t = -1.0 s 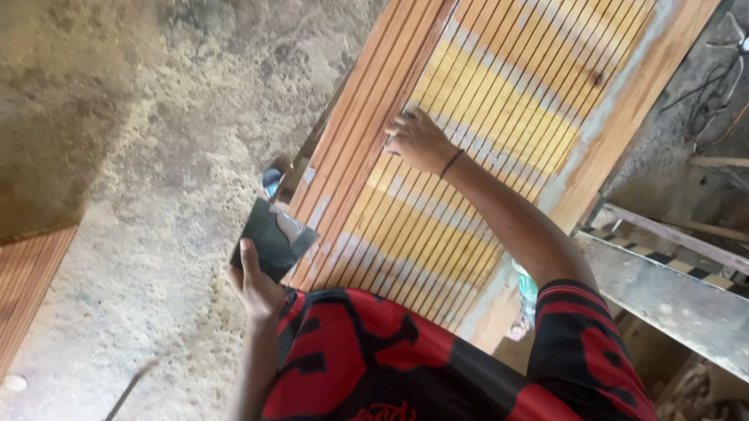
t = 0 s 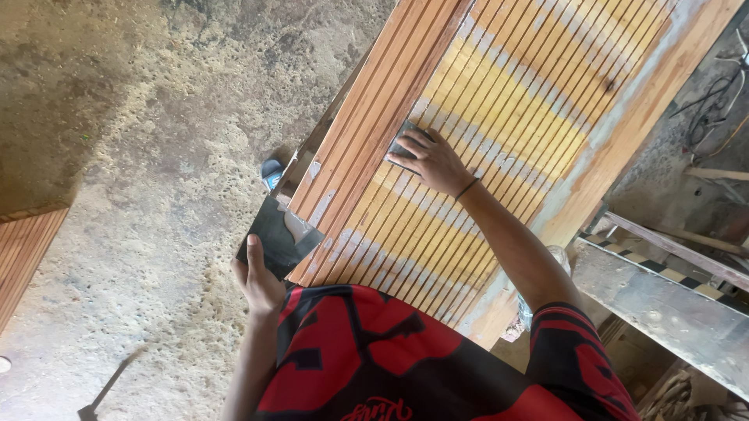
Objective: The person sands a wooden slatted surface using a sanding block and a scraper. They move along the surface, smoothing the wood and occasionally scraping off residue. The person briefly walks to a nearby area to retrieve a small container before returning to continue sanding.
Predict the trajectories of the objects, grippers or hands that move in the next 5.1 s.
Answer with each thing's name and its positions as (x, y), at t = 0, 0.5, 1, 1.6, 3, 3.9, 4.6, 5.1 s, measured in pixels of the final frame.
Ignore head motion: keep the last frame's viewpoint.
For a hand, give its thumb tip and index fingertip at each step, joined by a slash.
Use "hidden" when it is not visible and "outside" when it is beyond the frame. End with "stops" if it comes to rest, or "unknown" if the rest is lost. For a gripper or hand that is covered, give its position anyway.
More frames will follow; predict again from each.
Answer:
wide dark metal scraper plate with putty: (280, 237) (276, 240) (311, 233) (322, 214) (281, 232) (281, 233) (285, 235) (291, 235)
small dark scraper blade: (408, 145) (416, 130) (391, 169) (386, 228) (408, 150) (405, 160) (391, 158) (411, 131)
left hand: (255, 251)/(259, 243) (263, 257)/(245, 240) (277, 231)/(287, 230) (297, 215)/(309, 203) (250, 239)/(268, 239) (260, 248)/(259, 237) (275, 253)/(257, 241) (280, 248)/(259, 234)
right hand: (412, 167)/(386, 158) (417, 148)/(398, 149) (390, 174)/(384, 153) (388, 252)/(359, 232) (418, 175)/(389, 163) (411, 183)/(387, 170) (393, 179)/(383, 175) (411, 141)/(405, 126)

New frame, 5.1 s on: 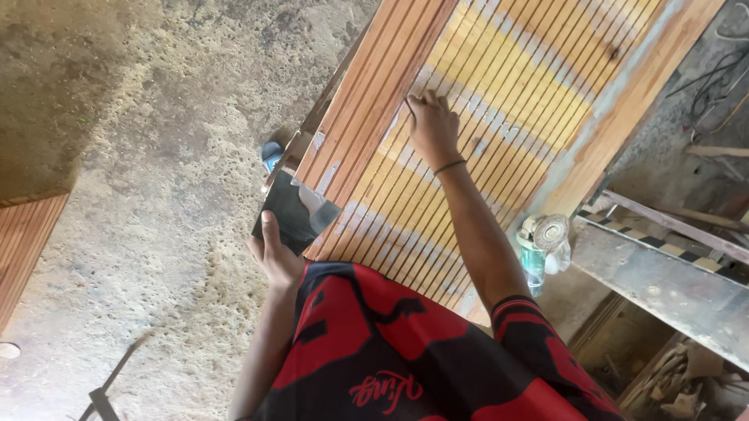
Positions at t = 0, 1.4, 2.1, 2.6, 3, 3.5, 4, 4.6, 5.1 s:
wide dark metal scraper plate with putty: (296, 214) (333, 198) (324, 194) (271, 217) (279, 220) (297, 212) (296, 216) (298, 216) (282, 226)
small dark scraper blade: (414, 108) (422, 209) (382, 220) (409, 149) (402, 145) (396, 141) (414, 121) (385, 182) (395, 157)
left hand: (285, 228)/(264, 213) (298, 199)/(304, 182) (293, 194)/(307, 226) (239, 223)/(263, 225) (248, 224)/(268, 227) (265, 212)/(287, 212) (264, 215)/(287, 226) (265, 219)/(278, 216) (254, 238)/(255, 238)
right hand: (415, 118)/(409, 103) (423, 218)/(401, 201) (380, 237)/(359, 226) (411, 170)/(391, 156) (412, 169)/(387, 155) (397, 164)/(381, 157) (416, 127)/(408, 111) (391, 192)/(376, 175) (405, 181)/(379, 167)

